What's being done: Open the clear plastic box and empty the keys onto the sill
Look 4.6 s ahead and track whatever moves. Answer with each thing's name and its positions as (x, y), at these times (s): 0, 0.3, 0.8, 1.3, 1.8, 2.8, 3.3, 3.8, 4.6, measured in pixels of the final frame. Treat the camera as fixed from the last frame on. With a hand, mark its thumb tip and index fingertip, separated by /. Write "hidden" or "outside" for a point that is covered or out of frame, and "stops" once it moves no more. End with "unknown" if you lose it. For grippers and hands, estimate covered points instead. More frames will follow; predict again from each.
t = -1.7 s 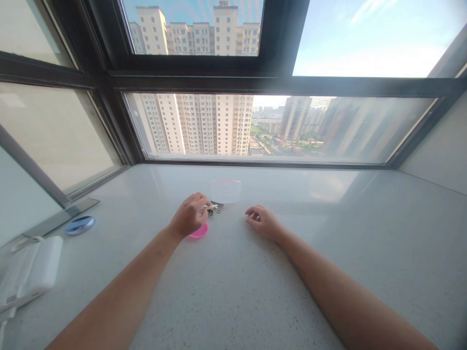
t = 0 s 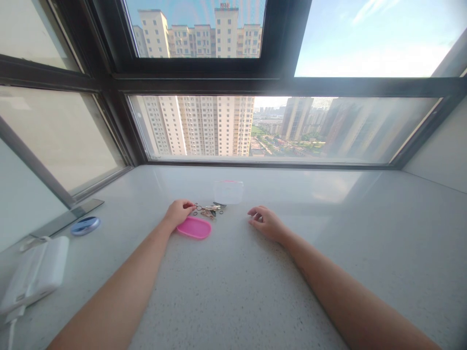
left hand: (195, 207)/(195, 208) (195, 208)/(195, 208) (195, 208)/(195, 208) (195, 208)/(193, 209) (196, 208)/(194, 209) (192, 199)/(190, 203) (219, 211)/(209, 221) (233, 224)/(220, 226) (233, 226)/(221, 227)

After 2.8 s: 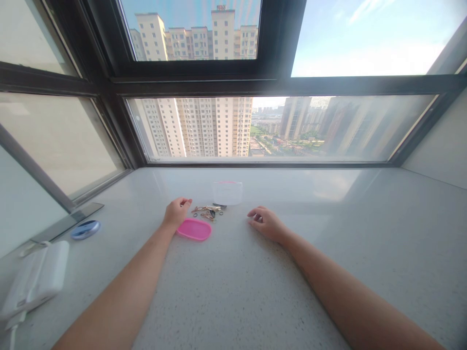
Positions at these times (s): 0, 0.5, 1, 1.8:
left hand: (192, 200)/(190, 205) (219, 212)/(210, 223) (233, 224)/(220, 227) (234, 227)/(221, 228)

